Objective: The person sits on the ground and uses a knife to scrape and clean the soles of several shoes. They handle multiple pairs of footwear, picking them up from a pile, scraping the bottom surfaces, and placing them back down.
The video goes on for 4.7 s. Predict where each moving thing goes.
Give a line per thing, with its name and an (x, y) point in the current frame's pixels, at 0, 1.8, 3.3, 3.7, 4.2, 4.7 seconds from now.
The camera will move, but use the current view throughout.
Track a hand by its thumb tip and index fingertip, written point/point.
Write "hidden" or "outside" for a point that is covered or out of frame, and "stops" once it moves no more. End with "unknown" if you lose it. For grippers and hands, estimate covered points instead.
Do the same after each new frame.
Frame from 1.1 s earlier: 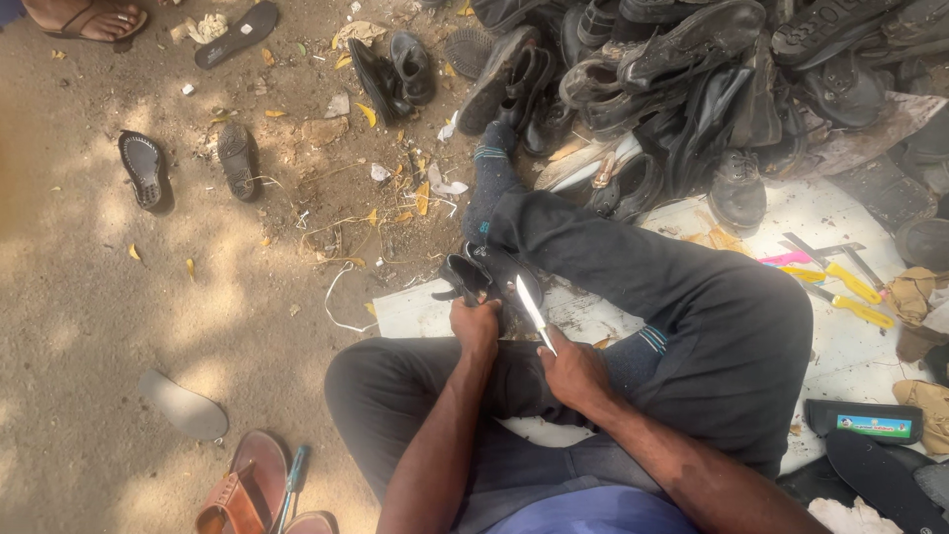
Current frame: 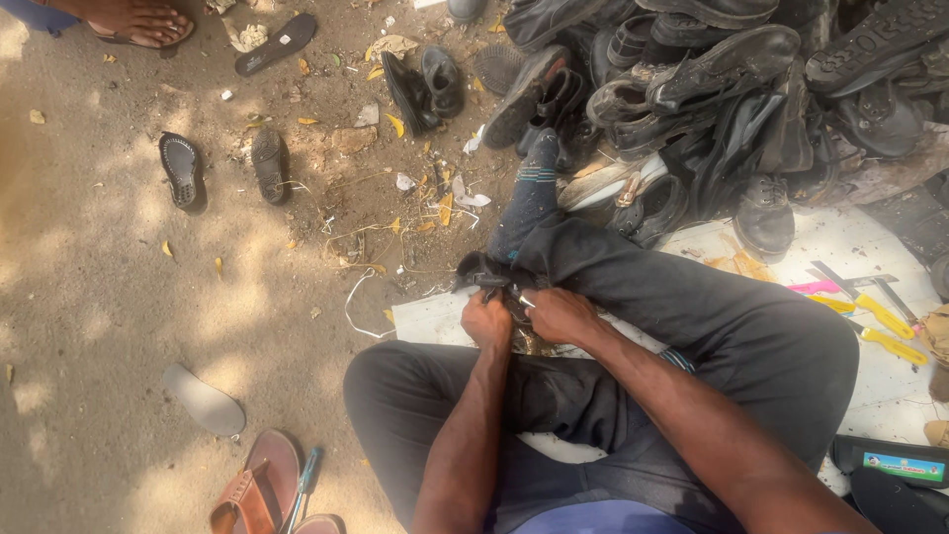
knife with yellow handle: (526, 303) (538, 311) (535, 315) (529, 317) (546, 302) (549, 318)
black sandal with stitched sole: (494, 282) (154, 221) stops
cream strapped sandal: (611, 179) (611, 179) (613, 171) (440, 269) (465, 275) (488, 263)
left hand: (495, 288)/(490, 287) (776, 418)/(772, 352) (584, 173)/(581, 158) (461, 287)/(463, 287) (443, 286)/(436, 270) (486, 268)/(476, 271)
right hand: (529, 311)/(529, 302) (554, 338)/(555, 326) (543, 325)/(540, 306) (542, 334)/(542, 325) (562, 327)/(561, 305) (553, 329)/(554, 303)

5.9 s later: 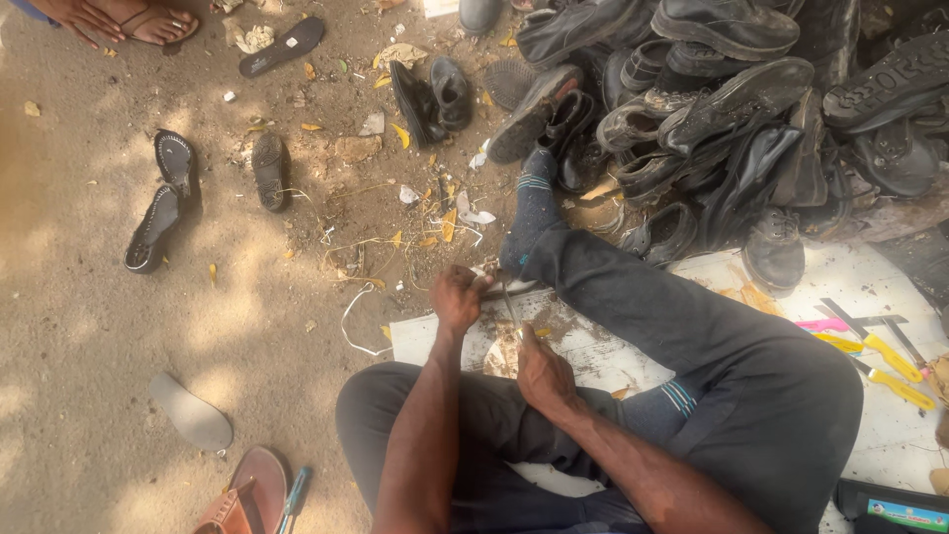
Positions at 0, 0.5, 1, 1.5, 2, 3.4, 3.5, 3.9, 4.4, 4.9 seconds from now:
knife with yellow handle: (515, 316) (523, 310) (505, 313) (497, 309) (485, 327) (555, 350) (544, 338) (538, 341) (548, 362) (549, 358)
cream strapped sandal: (497, 280) (497, 277) (494, 274) (497, 272) (494, 273) (546, 297) (547, 293) (549, 293) stops
left hand: (491, 277)/(477, 286) (492, 275)/(481, 286) (492, 273)/(482, 284) (490, 270)/(478, 281) (488, 268)/(485, 277) (544, 311)/(533, 321) (542, 309)/(534, 318) (541, 307)/(535, 313) (538, 300)/(544, 306) (537, 301)/(545, 306)
right hand: (518, 342)/(527, 316) (526, 325)/(525, 324) (508, 331)/(499, 328) (497, 322)/(490, 314) (481, 337)/(484, 326) (554, 363)/(554, 347) (548, 355)/(548, 339) (541, 361)/(540, 348) (540, 374)/(544, 364) (536, 373)/(537, 364)

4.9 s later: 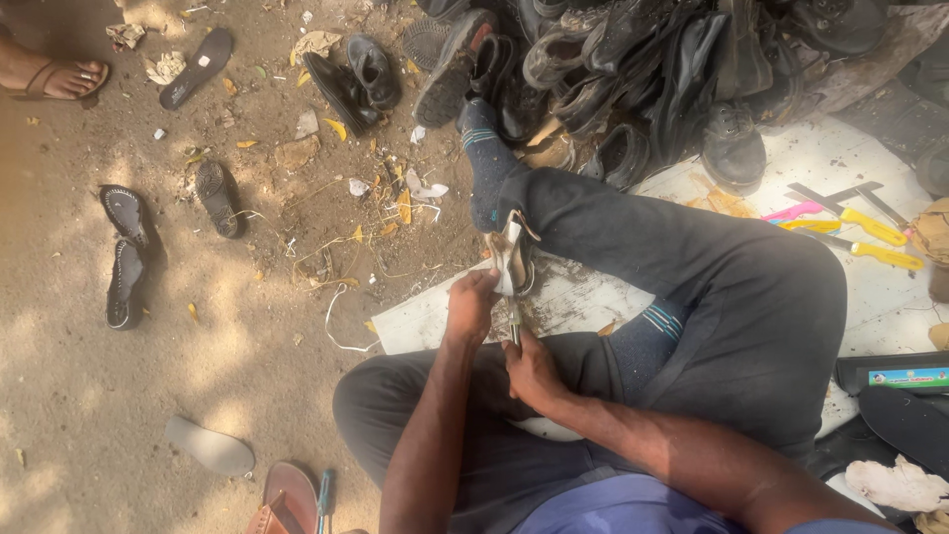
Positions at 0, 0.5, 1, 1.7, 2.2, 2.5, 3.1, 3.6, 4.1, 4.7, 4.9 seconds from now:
knife with yellow handle: (515, 323) (520, 323) (565, 319) (547, 274) (542, 278) (525, 285) (515, 298) (500, 282) (480, 304) (495, 306) (511, 292)
cream strapped sandal: (510, 260) (519, 260) (526, 258) (481, 247) (460, 248) (458, 251) (461, 249) (440, 259) (425, 253) (432, 250) (435, 244)
left hand: (493, 271)/(503, 274) (500, 298)/(513, 281) (529, 300)/(537, 291) (522, 270)/(524, 255) (507, 266)/(506, 250) (503, 262)/(505, 251) (500, 262)/(497, 253) (486, 253)/(480, 248) (463, 242)/(461, 237) (465, 249)/(464, 248) (449, 254)/(452, 247)
right hand: (503, 342)/(505, 332) (513, 336)/(513, 333) (562, 330)/(567, 325) (561, 279)/(555, 273) (564, 295)/(559, 281) (531, 299)/(529, 287) (515, 314)/(513, 302) (504, 298)/(504, 295) (485, 324)/(489, 308) (502, 332)/(506, 313) (518, 320)/(521, 302)

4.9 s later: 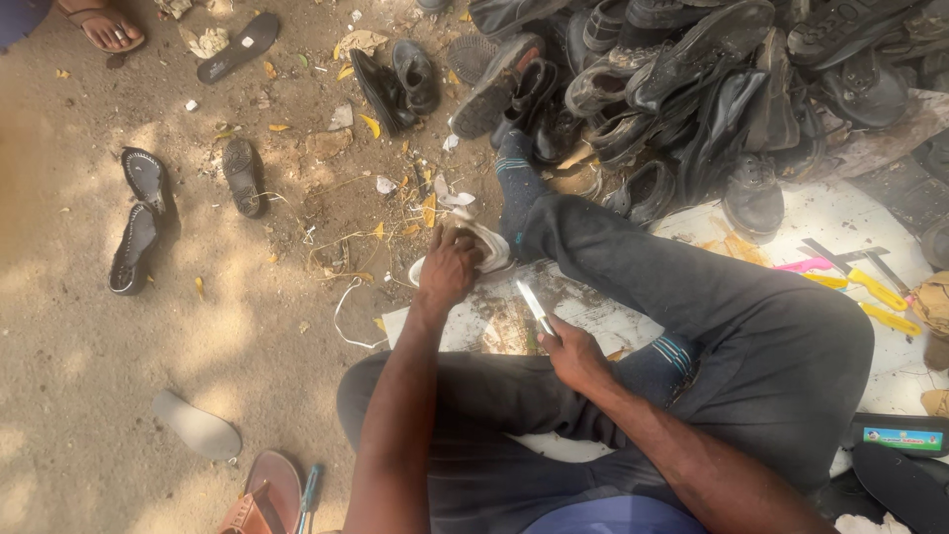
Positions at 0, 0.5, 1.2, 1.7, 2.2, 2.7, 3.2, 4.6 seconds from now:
knife with yellow handle: (535, 307) (546, 312) (536, 314) (535, 324) (531, 330) (532, 316) (539, 333) (526, 340)
cream strapped sandal: (466, 252) (500, 279) (484, 290) (482, 286) (477, 280) (480, 272) (489, 271) (510, 282)
left hand: (478, 264)/(481, 257) (508, 275)/(502, 262) (504, 280)/(500, 277) (503, 277)/(498, 278) (489, 281)/(481, 271) (504, 301)/(493, 300) (512, 292)/(506, 292) (516, 282)/(523, 289)
right hand: (541, 335)/(543, 318) (544, 331)/(544, 312) (537, 325)/(536, 308) (538, 336)/(538, 314) (541, 350)/(537, 331) (543, 334)/(536, 317) (548, 351)/(542, 340) (519, 356)/(524, 340)

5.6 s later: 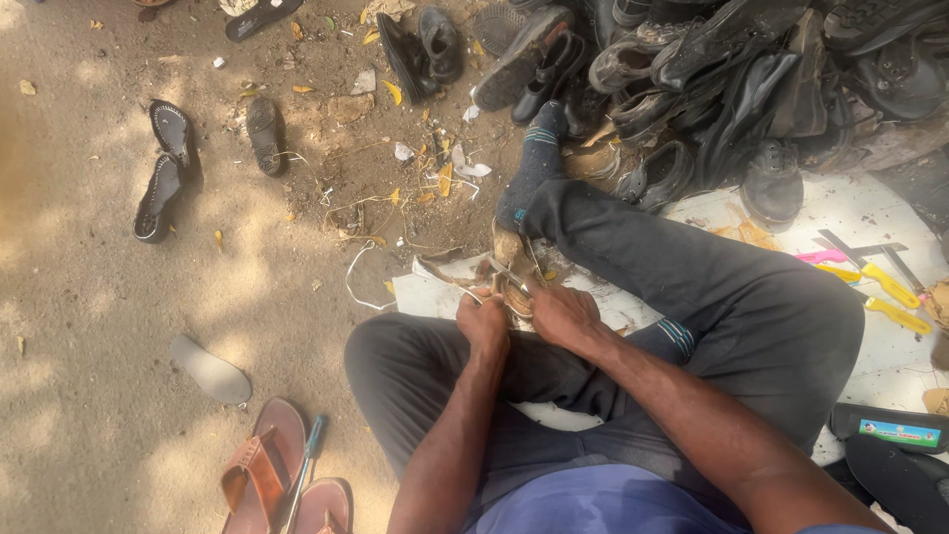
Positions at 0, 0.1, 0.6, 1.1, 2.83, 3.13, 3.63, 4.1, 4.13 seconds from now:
knife with yellow handle: (520, 285) (520, 284) (528, 302) (542, 308) (566, 269) (536, 278) (534, 269) (561, 257) (563, 260)
cream strapped sandal: (504, 271) (505, 270) (507, 267) (516, 258) (398, 237) (158, 122) (87, 160) stops
dusty black shoe: (520, 59) (520, 59) (520, 59) (520, 59) (520, 59) (520, 59) (522, 10) (471, 211) (473, 214)
left hand: (498, 293)/(491, 289) (499, 295)/(492, 291) (494, 301)/(483, 294) (490, 315)/(480, 313) (409, 271)/(390, 262) (455, 138)/(438, 134) (505, 64)/(497, 65) (511, 249)/(497, 237) (494, 245)/(484, 234)
right hand: (533, 301)/(531, 279) (537, 297)/(530, 274) (537, 316)/(534, 300) (565, 327)/(557, 301) (576, 302)/(579, 278) (550, 303)/(549, 278) (548, 291)/(547, 266) (568, 293)/(572, 268) (572, 297)/(575, 273)

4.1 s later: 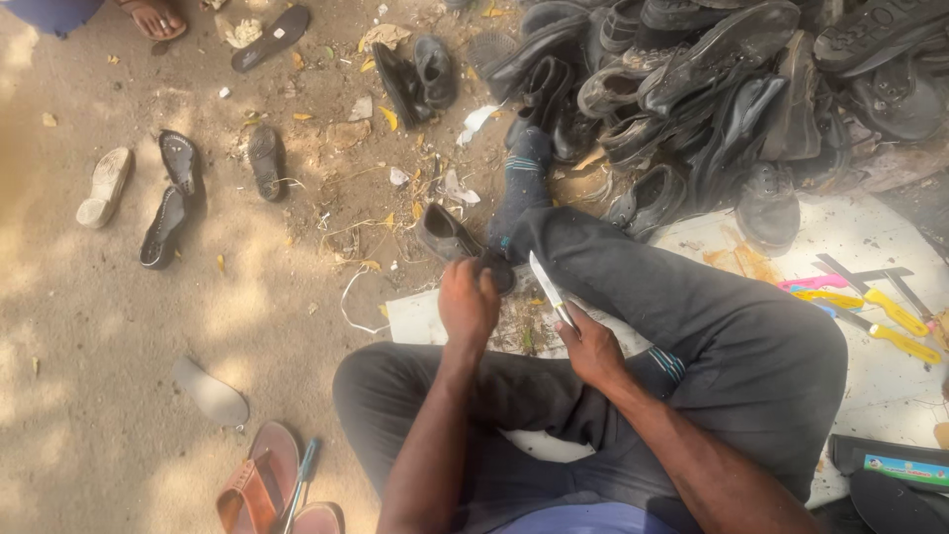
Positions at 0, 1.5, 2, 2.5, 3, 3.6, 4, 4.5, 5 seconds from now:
knife with yellow handle: (552, 292) (494, 309) (493, 304) (520, 331) (507, 334) (497, 329) (507, 343) (534, 340) (524, 353)
dusty black shoe: (463, 246) (485, 285) (486, 281) (490, 278) (493, 277) (495, 280) (510, 283) (536, 282) (541, 287)
left hand: (482, 277)/(474, 266) (479, 318)/(479, 309) (473, 298)/(477, 301) (476, 295)/(473, 295) (481, 295)/(476, 293) (485, 304)/(478, 298) (504, 305)/(502, 303) (540, 298)/(541, 294) (542, 301)/(546, 294)
right hand: (559, 329)/(564, 304) (512, 323)/(515, 321) (514, 333)/(518, 318) (531, 358)/(539, 339) (517, 355)/(522, 349) (505, 342)/(509, 359) (510, 359)/(507, 364) (526, 348)/(524, 354) (518, 361)/(513, 362)

